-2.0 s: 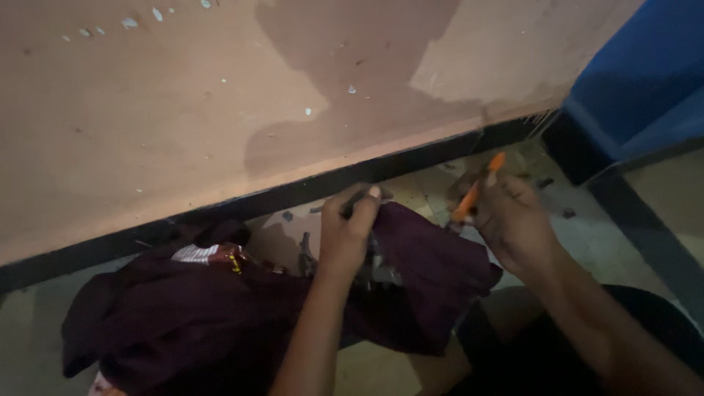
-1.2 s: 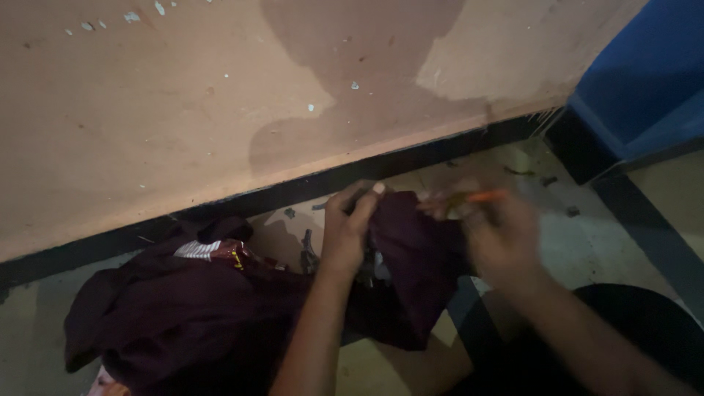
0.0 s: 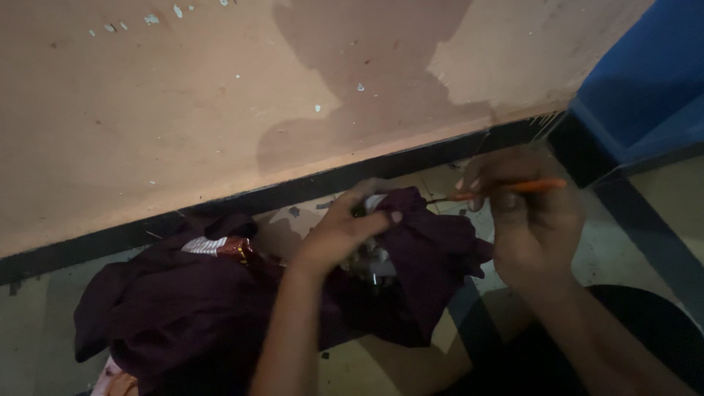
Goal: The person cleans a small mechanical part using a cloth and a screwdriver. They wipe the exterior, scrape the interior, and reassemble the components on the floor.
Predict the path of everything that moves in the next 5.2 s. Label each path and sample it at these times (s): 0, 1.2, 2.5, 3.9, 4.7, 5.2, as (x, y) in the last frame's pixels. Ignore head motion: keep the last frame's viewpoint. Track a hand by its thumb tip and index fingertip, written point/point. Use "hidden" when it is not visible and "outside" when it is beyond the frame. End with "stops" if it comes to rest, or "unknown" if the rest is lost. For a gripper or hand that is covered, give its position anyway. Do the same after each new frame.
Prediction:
maroon cloth: (424, 264) (417, 263) (434, 252) (433, 266) (449, 258) (440, 262)
metal mechanical part with rod: (374, 247) (371, 241) (392, 227) (398, 225) (403, 221) (397, 214)
orange-handled blade tool: (495, 191) (469, 195) (535, 150) (466, 175) (643, 127) (593, 193)
left hand: (397, 216)/(378, 182) (393, 252)/(383, 184) (425, 239)/(415, 177) (419, 237)/(404, 181) (429, 235)/(416, 185) (418, 231)/(409, 181)
right hand: (503, 186)/(483, 188) (453, 192)/(444, 194) (576, 116)/(518, 185) (485, 137)/(455, 183) outside/(608, 189) (509, 171)/(466, 206)

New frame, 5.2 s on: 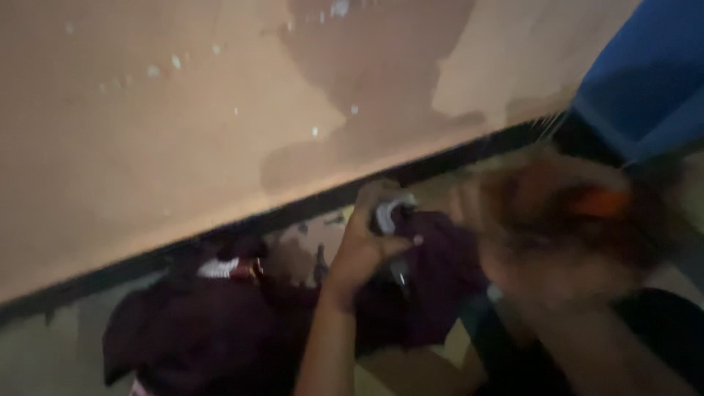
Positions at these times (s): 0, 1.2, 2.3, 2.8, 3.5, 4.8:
maroon cloth: (438, 275) (422, 274) (429, 261) (426, 253) (406, 257) (415, 249)
metal mechanical part with rod: (394, 231) (387, 224) (383, 221) (383, 219) (379, 224) (375, 218)
orange-handled blade tool: (572, 205) (482, 200) hidden (519, 257) (519, 257) (473, 294)
left hand: (415, 246)/(403, 199) (398, 239)/(395, 194) (395, 232)/(389, 188) (393, 231)/(386, 183) (374, 228)/(379, 168) (395, 211)/(374, 179)
right hand: (494, 186)/(456, 221) (501, 176)/(457, 216) (473, 242)/(475, 210) (482, 223)/(483, 216) (416, 224)/(412, 191) (482, 315)/(465, 275)

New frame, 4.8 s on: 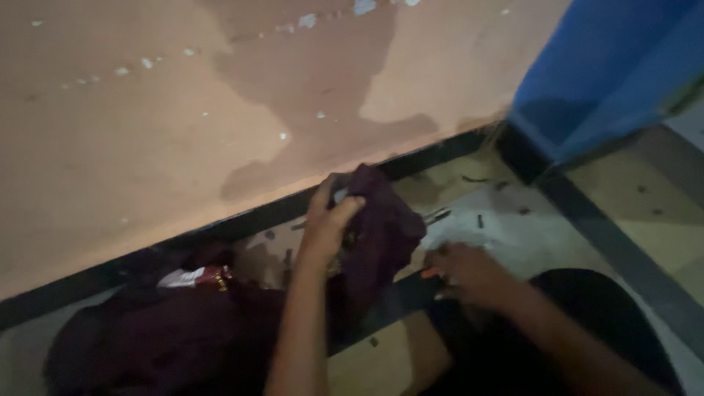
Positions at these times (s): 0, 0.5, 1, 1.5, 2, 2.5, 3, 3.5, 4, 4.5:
maroon cloth: (380, 236) (377, 233) (378, 234) (379, 252) (380, 227) (383, 223) (387, 222) (377, 215) (372, 221) (369, 219)
metal mechanical part with rod: (342, 209) (340, 204) (343, 213) (351, 213) (347, 193) (342, 198) (342, 200) (334, 196) (327, 199) (324, 196)
orange-handled blade tool: (433, 272) (500, 189) (389, 155) (360, 172) (342, 149) (370, 151) (374, 148) (411, 125) (427, 92) (406, 102)
left hand: (360, 200)/(339, 175) (359, 195)/(338, 176) (362, 202)/(333, 175) (385, 225)/(364, 185) (373, 205)/(354, 165) (363, 212)/(342, 172) (359, 211)/(339, 170) (356, 209)/(337, 168) (347, 211)/(330, 173) (345, 203)/(334, 164)
right hand: (442, 296)/(425, 262) (488, 181)/(495, 190) (470, 87)/(453, 135) (406, 91)/(404, 139) (399, 116)/(377, 123) (449, 79)/(436, 127) (468, 64)/(449, 124) (442, 96)/(430, 147) (458, 85)/(445, 138) (449, 91)/(437, 142)

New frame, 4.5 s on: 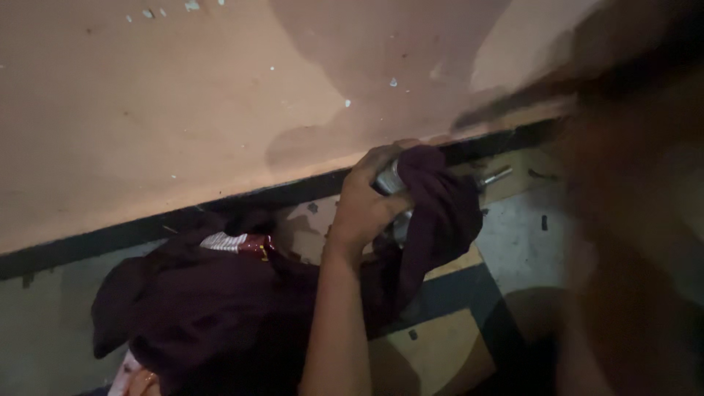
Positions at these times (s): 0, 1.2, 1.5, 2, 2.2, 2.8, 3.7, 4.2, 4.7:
maroon cloth: (440, 220) (430, 221) (433, 220) (452, 255) (450, 297) (466, 306) (495, 273) (480, 304) (525, 278)
metal mechanical part with rod: (392, 185) (387, 181) (387, 181) (403, 207) (413, 234) (445, 244) (408, 256) (442, 275) (434, 264)
orange-handled blade tool: (556, 88) (519, 132) (561, 184) (641, 280) stops
left hand: (415, 198)/(408, 150) (421, 200)/(411, 154) (417, 197)/(407, 149) (436, 222)/(410, 181) (446, 228)/(403, 201) (461, 271)/(460, 216) (436, 285)/(425, 235) (451, 297)/(455, 244) (434, 286)/(437, 237)
right hand: (601, 78)/(560, 144) (643, 84)/(589, 141) (535, 188)/(534, 214) (543, 196)/(549, 185) (547, 198)/(547, 184) (484, 258)/(486, 224) (563, 229)/(573, 188) (510, 276)/(484, 243) outside

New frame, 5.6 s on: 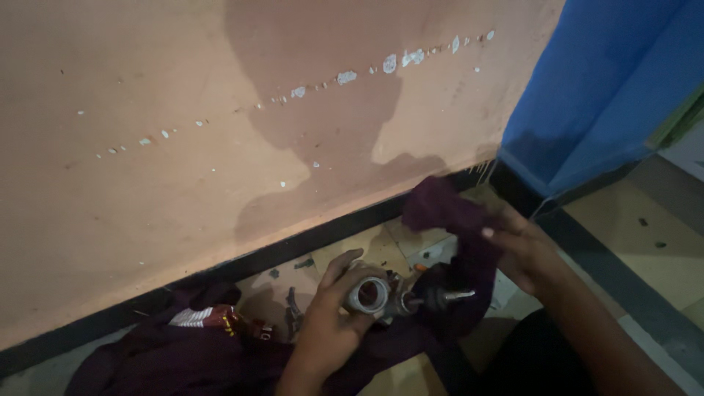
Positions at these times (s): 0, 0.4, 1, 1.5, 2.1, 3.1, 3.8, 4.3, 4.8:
maroon cloth: (468, 253) (459, 249) (462, 249) (435, 286) (423, 323) (443, 261) (444, 260) (419, 332) (419, 332)
metal mechanical part with rod: (382, 296) (373, 295) (375, 291) (375, 293) (382, 295) (384, 299) (386, 296) (365, 294) (370, 288)
left hand: (379, 314)/(379, 272) (370, 314)/(373, 266) (373, 309)/(369, 266) (375, 309)/(377, 267) (379, 314)/(383, 271) (378, 319)/(381, 277) (378, 315)/(376, 268) (363, 311)/(356, 267) (367, 302)/(357, 262)
right hand: (488, 235)/(482, 209) (484, 238)/(488, 232) (493, 234)/(475, 200) (458, 241)/(444, 220) (416, 301)/(402, 277) (493, 217)/(511, 210) (491, 214)/(501, 195) (490, 229)/(489, 223) (430, 264)/(430, 258)

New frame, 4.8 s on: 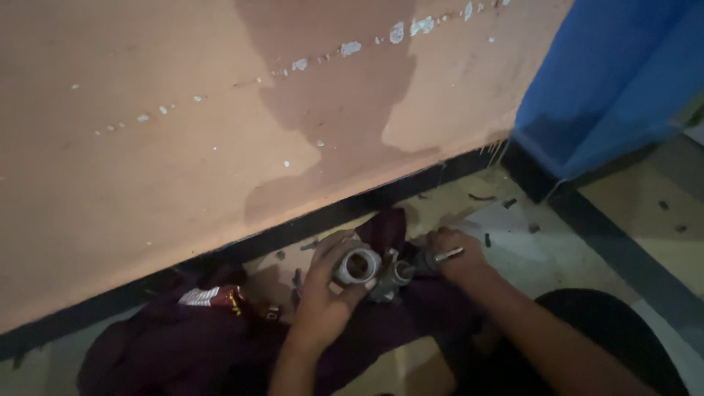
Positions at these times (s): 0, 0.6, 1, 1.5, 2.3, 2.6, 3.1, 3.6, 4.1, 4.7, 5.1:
metal mechanical part with rod: (374, 271) (378, 273) (372, 276) (379, 287) (397, 290) (398, 292) (401, 291) stops
orange-handled blade tool: hidden (456, 206) (412, 235) (406, 275) (413, 326) (416, 320) (407, 307) (404, 305) (403, 303) (406, 298) (406, 296)
left hand: (371, 285)/(360, 245) (376, 285)/(369, 246) (375, 288)/(364, 246) (385, 307)/(379, 264) (396, 313)/(400, 270) (399, 310)/(400, 271) (406, 315)/(408, 273) (393, 319)/(402, 273) (399, 317)/(403, 273) (401, 315)/(404, 272) (404, 314)/(407, 273)
right hand: (435, 246)/(435, 240) (466, 203)/(469, 195) (456, 214)/(451, 200) (439, 286)/(422, 257) (428, 367)/(429, 337) (422, 349)/(433, 346) (413, 334)/(410, 318) (410, 344)/(402, 323) (409, 341)/(401, 312) (407, 328)/(407, 308) (410, 330)/(409, 305)

